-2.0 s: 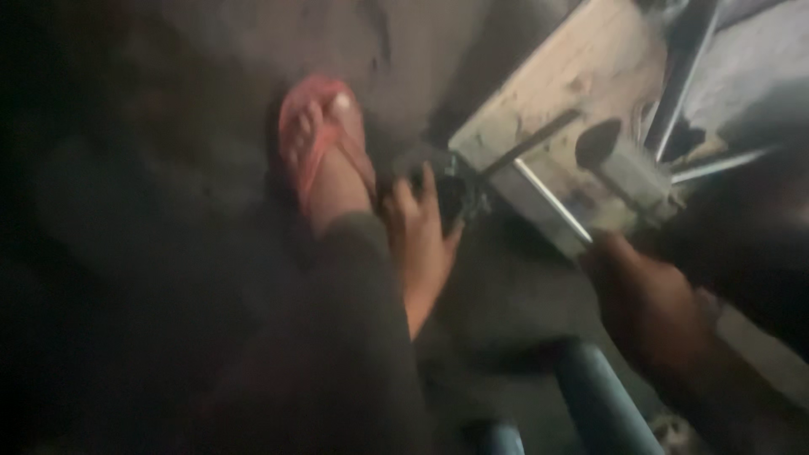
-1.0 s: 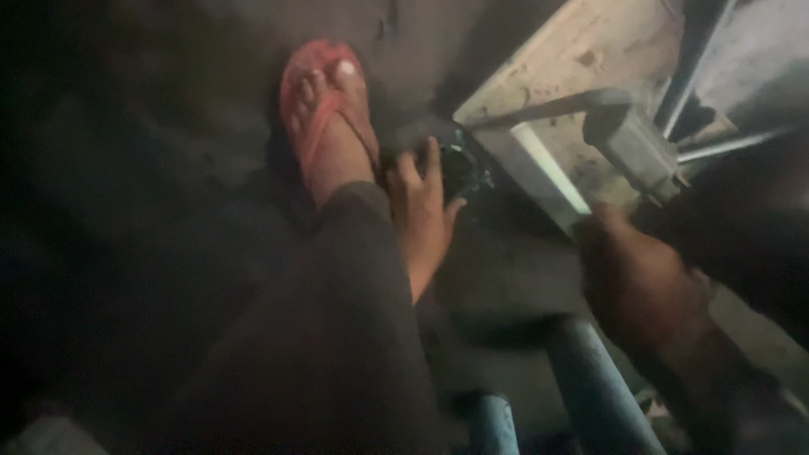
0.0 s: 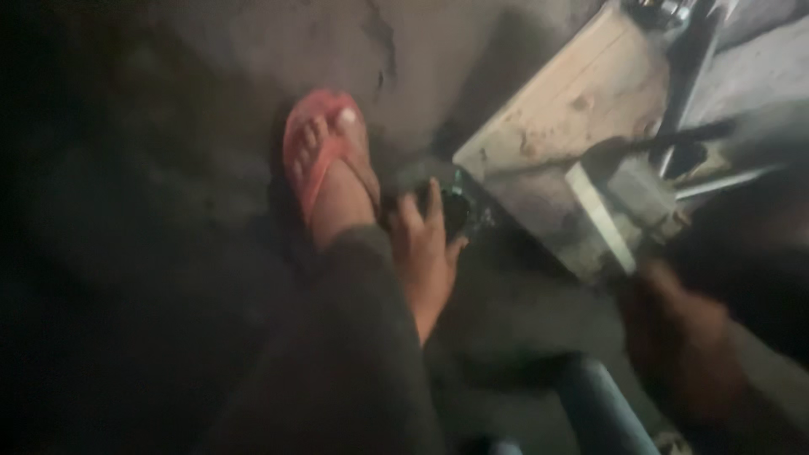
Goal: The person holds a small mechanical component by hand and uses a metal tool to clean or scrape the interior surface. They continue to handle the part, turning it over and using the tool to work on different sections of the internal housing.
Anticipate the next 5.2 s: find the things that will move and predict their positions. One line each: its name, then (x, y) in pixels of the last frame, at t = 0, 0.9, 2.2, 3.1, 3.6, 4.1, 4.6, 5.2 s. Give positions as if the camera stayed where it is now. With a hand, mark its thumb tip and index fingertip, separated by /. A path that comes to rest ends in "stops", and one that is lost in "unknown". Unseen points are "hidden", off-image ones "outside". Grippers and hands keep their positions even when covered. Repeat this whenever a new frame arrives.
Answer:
metal T-handle socket wrench: (587, 191) (601, 163) (518, 228) (554, 275) (621, 188) (747, 62) (583, 104) (575, 208)
small dark metal housing: (447, 211) (447, 202) (441, 223) (455, 265) (456, 236) (457, 165) (450, 149) (452, 206)
left hand: (461, 234)/(431, 174) (452, 237)/(425, 180) (454, 257)/(427, 200) (463, 275)/(439, 216) (465, 264)/(439, 202) (464, 207)/(437, 148) (459, 186)/(438, 125) (464, 224)/(440, 162)
right hand: (612, 269)/(613, 273) (587, 287)/(586, 290) (583, 283)/(582, 281) (592, 278)/(591, 271) (605, 269)/(604, 259) (604, 273)/(602, 261) (596, 278)/(596, 264) (593, 284)/(592, 269)

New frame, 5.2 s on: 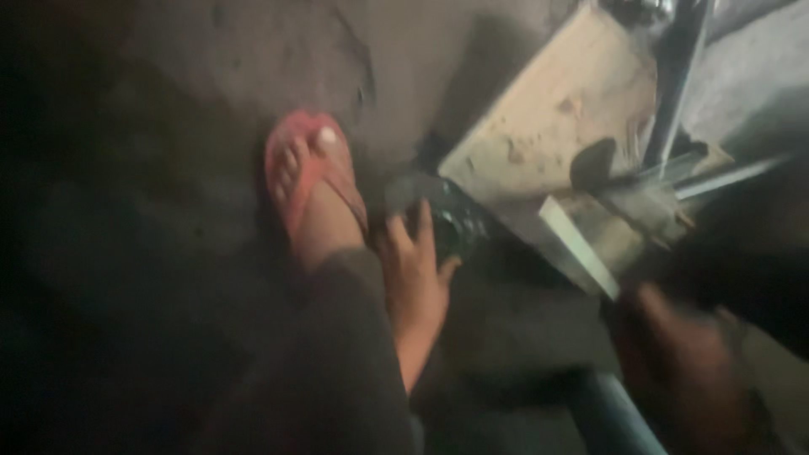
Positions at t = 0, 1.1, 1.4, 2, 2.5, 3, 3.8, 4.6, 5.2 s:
metal T-handle socket wrench: (564, 226) (553, 247) (504, 225) (546, 176) (504, 207) (556, 248) (580, 233) (599, 256) (508, 245)
small dark metal housing: (439, 231) (438, 224) (436, 228) (433, 215) (433, 212) (435, 224) (435, 238) (438, 258) (431, 237)
left hand: (453, 248)/(423, 188) (451, 265)/(409, 193) (453, 261)/(408, 192) (447, 254)/(406, 186) (448, 249)/(406, 180) (446, 254)/(405, 186) (450, 272)/(408, 200) (452, 292)/(412, 222) (445, 274)/(408, 212)
right hand: (588, 305)/(588, 288) (588, 317)/(589, 298) (570, 309)/(569, 294) (617, 296)/(598, 311) (603, 281)/(583, 293) (607, 307)/(602, 290) (599, 321)/(593, 309) (623, 352)/(624, 349) (603, 348)/(605, 335)

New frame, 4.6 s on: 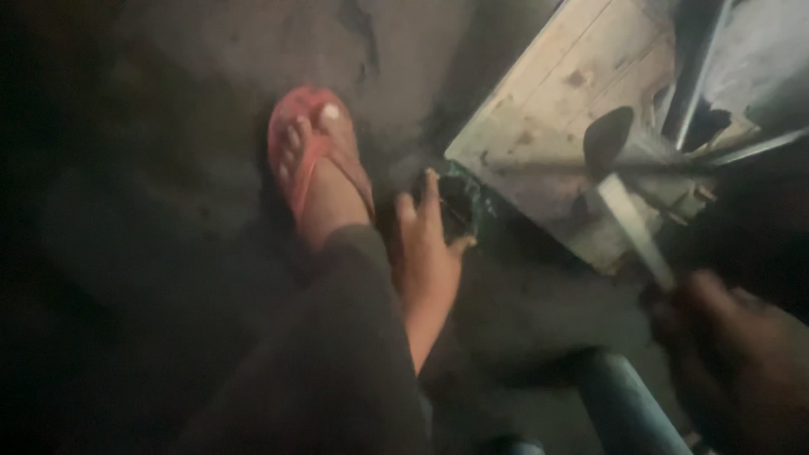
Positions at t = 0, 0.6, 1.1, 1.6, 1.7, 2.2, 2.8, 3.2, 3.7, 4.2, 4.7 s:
metal T-handle socket wrench: (622, 206) (524, 196) (584, 237) (673, 134) (576, 150) (543, 194) (543, 151) (548, 153) (543, 158) (575, 154) (550, 140)
small dark metal housing: (453, 207) (446, 185) (459, 210) (456, 172) (458, 150) (454, 164) (450, 157) (450, 163) (450, 183) (447, 168) (448, 148)
left hand: (465, 242)/(427, 168) (459, 225)/(423, 157) (468, 239)/(428, 164) (468, 212)/(433, 134) (468, 193)/(433, 117) (469, 199)/(429, 121) (461, 203)/(421, 129) (463, 206)/(424, 129) (462, 226)/(423, 147) (463, 211)/(418, 135) (460, 198)/(420, 116)
right hand: (639, 303)/(639, 300) (616, 300)/(619, 288) (621, 308)/(632, 297) (653, 259)/(655, 261) (629, 244)/(629, 243) (630, 252)/(614, 266) (598, 243)/(599, 251) (619, 226)/(608, 239) (610, 240)/(607, 238) (611, 252)/(608, 250) (595, 232)/(596, 225)

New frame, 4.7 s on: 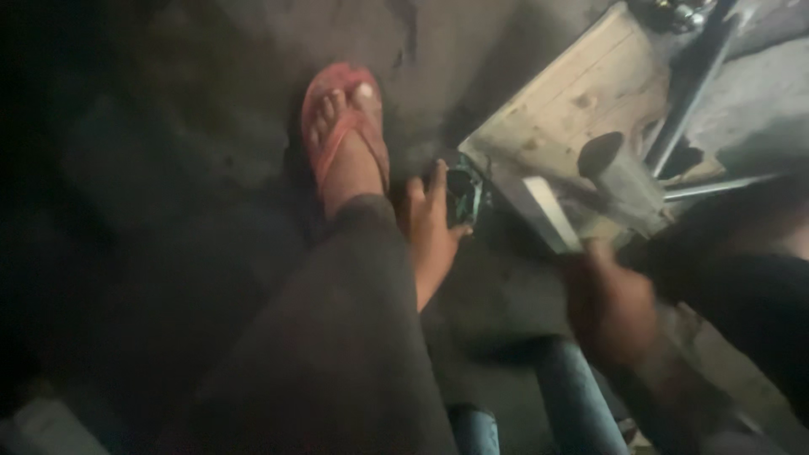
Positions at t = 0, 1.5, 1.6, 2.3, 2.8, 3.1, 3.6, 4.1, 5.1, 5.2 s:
metal T-handle socket wrench: (544, 198) (549, 195) (506, 221) (531, 213) (547, 260) (505, 224) (559, 240) (540, 230) (547, 234) (532, 208)
small dark metal housing: (459, 196) (450, 222) (448, 215) (449, 224) (449, 221) (446, 204) (450, 225) (450, 224) (442, 226) (446, 217)
left hand: (465, 238)/(438, 169) (458, 260)/(426, 197) (456, 248)/(429, 191) (458, 261)/(426, 196) (455, 256)/(422, 189) (455, 245)/(428, 179) (462, 260)/(428, 191) (459, 260)/(424, 195) (457, 268)/(418, 202) (451, 253)/(418, 189)
right hand: (577, 275)/(578, 270) (585, 295)/(591, 291) (562, 299)/(567, 297) (581, 289)/(577, 290) (573, 306)/(574, 298) (577, 280)/(562, 284) (589, 304)/(588, 303) (576, 303)/(578, 301) (584, 299)/(587, 278) (582, 282)/(583, 286)

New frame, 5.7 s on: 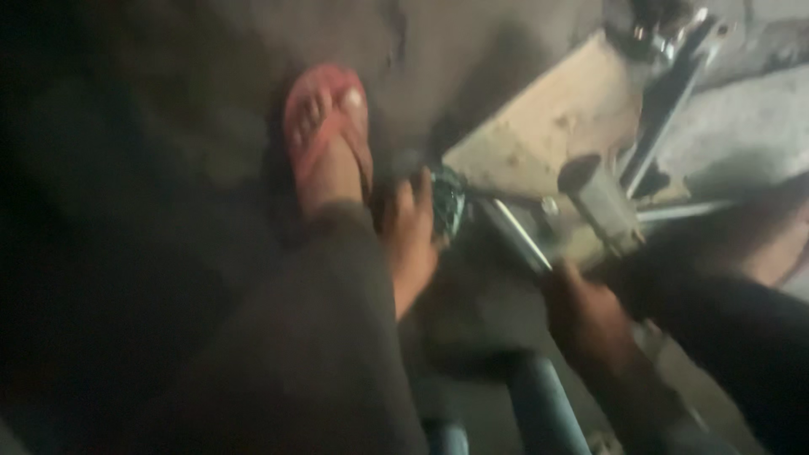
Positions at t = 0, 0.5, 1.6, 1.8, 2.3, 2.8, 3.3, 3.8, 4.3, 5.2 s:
metal T-handle socket wrench: (509, 219) (558, 212) (539, 237) (513, 234) (534, 264) (566, 230) (512, 265) (536, 246) (579, 233) (567, 217)
small dark metal housing: (442, 206) (439, 216) (441, 231) (447, 223) (445, 230) (443, 224) (440, 234) (446, 237) (447, 231) (448, 222)
left hand: (444, 238)/(423, 167) (438, 256)/(420, 188) (440, 267)/(430, 198) (440, 262)/(438, 195) (434, 267)/(422, 191) (434, 269)/(422, 196) stops
right hand: (553, 279)/(553, 280) (574, 292)/(578, 285) (568, 304)/(573, 297) (556, 307)/(554, 285) (557, 299)/(558, 291) (575, 300)/(577, 285) (546, 306)/(549, 289) (565, 308)/(561, 306) (591, 303)/(589, 301) (570, 300)/(576, 301)

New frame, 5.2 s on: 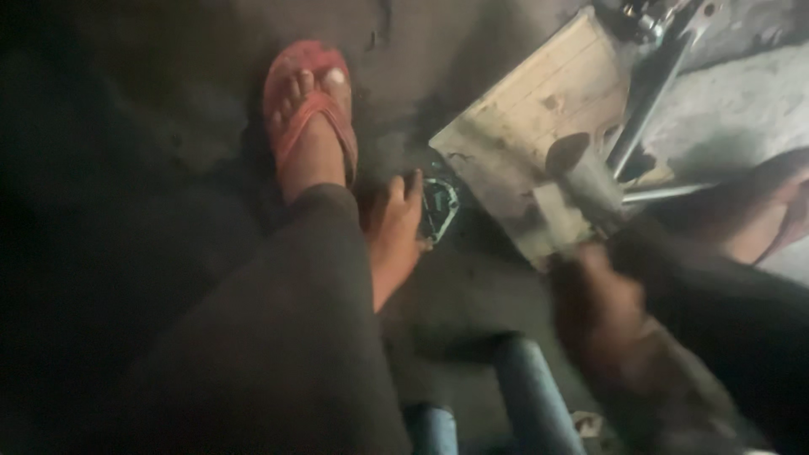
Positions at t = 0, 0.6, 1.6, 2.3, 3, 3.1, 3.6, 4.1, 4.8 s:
metal T-handle socket wrench: (554, 209) (521, 246) (518, 223) (527, 235) (528, 238) (547, 228) (494, 241) (528, 274) (485, 236)
small dark metal housing: (436, 209) (435, 221) (431, 221) (435, 219) (432, 228) (431, 226) (431, 224) (434, 233) (425, 219)
right hand: (552, 292)/(557, 292) (553, 294)/(549, 286) (548, 287)/(550, 276) (551, 303)/(552, 298) (552, 301)/(552, 301) (558, 294)/(560, 292) (537, 301)/(539, 287) (557, 287)/(562, 285) (526, 290)/(528, 286)

